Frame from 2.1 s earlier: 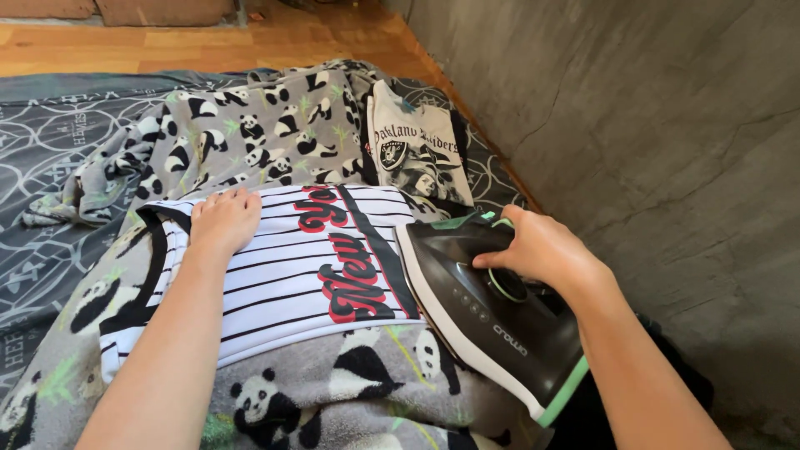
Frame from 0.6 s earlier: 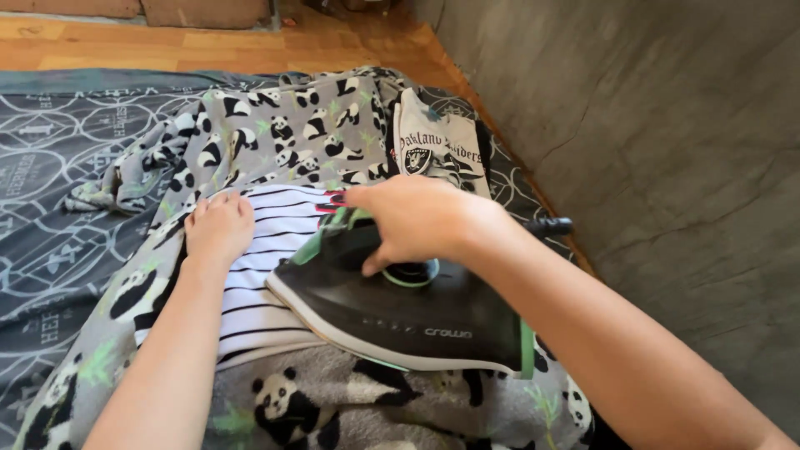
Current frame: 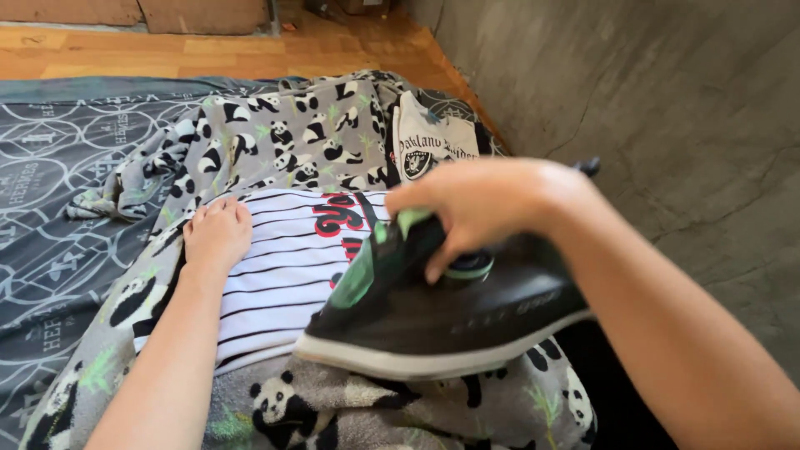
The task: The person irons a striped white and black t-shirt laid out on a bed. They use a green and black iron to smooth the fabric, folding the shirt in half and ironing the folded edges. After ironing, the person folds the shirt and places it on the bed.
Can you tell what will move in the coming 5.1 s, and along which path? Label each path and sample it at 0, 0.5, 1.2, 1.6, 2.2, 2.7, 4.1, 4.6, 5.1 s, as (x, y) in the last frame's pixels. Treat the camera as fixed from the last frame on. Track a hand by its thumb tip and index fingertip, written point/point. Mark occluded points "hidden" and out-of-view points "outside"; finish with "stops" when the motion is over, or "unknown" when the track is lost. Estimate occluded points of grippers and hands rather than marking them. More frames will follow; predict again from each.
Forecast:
black and green steam iron: (444, 300) (357, 261) (449, 306) (492, 328) (535, 251) (485, 245) (533, 236) (528, 231) (525, 228)
left hand: (241, 208)/(234, 199) (240, 212)/(234, 204) (244, 211)/(237, 204) (244, 209)/(238, 201) (337, 181)/(319, 165) (355, 213)/(339, 191) (419, 255)/(448, 261) (419, 237)/(443, 248) (411, 231)/(439, 234)
right hand: (428, 283)/(382, 217) (361, 250)/(343, 206) (462, 293)/(444, 257) (502, 323)/(496, 281) (515, 212)/(532, 190) (468, 204)/(495, 203) (551, 250)/(558, 231) (541, 254)/(546, 247) (544, 245)/(551, 239)

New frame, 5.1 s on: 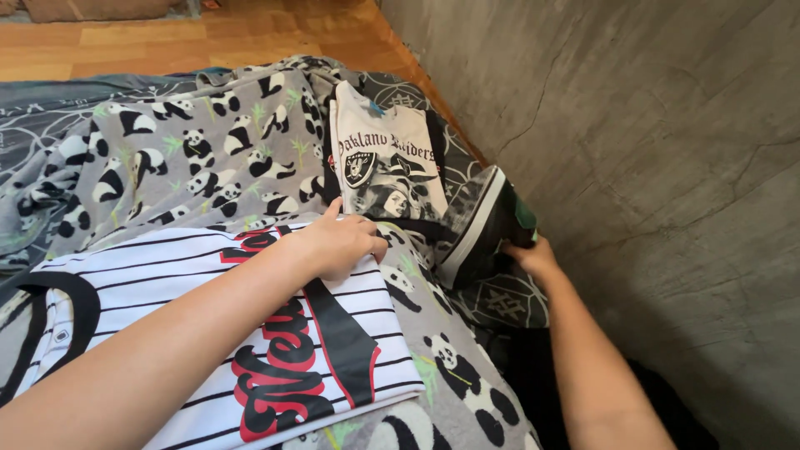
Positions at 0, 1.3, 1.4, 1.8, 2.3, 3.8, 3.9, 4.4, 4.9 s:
white pinstriped New York t-shirt: (231, 340) (190, 318) (189, 321) (191, 335) (323, 126) (381, 136) (384, 134) (383, 141) (367, 128)
left hand: (342, 262)/(377, 260) (414, 426)/(390, 342) (409, 417)/(389, 354) (367, 367)/(355, 356) (253, 27)/(272, 1) (338, 187)/(342, 186) (335, 190)/(341, 188) (340, 205)/(345, 205) (332, 186)/(340, 180)
right hand: (504, 246)/(511, 237) (453, 289)/(466, 292) (423, 248)/(430, 263) (333, 232)/(338, 235) outside/(438, 8) (427, 183)/(433, 181) (428, 196)/(437, 192) (424, 198)/(428, 195) (424, 255)/(415, 251)

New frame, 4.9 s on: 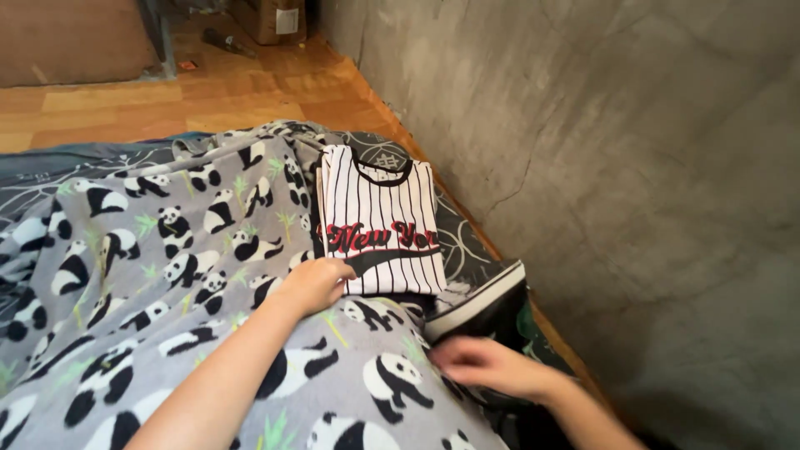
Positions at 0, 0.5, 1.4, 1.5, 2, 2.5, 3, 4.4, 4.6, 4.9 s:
white pinstriped New York t-shirt: (381, 225) (359, 383) stops
black t-shirt: hidden outside outside outside (135, 420) (109, 287) outside (165, 185) (152, 97) (98, 416)
left hand: (342, 286)/(351, 278) (360, 308)/(369, 301) (380, 324)/(370, 272) (294, 285)/(304, 245) outside outside (61, 443)/(44, 400) outside outside outside
right hand: (452, 376)/(440, 366) (567, 427)/(563, 401) (196, 191)/(220, 160) (256, 257)/(263, 161) (442, 235)/(440, 222) (439, 93)/(435, 102) (404, 442)/(423, 404) outside outside (390, 222)/(387, 218)

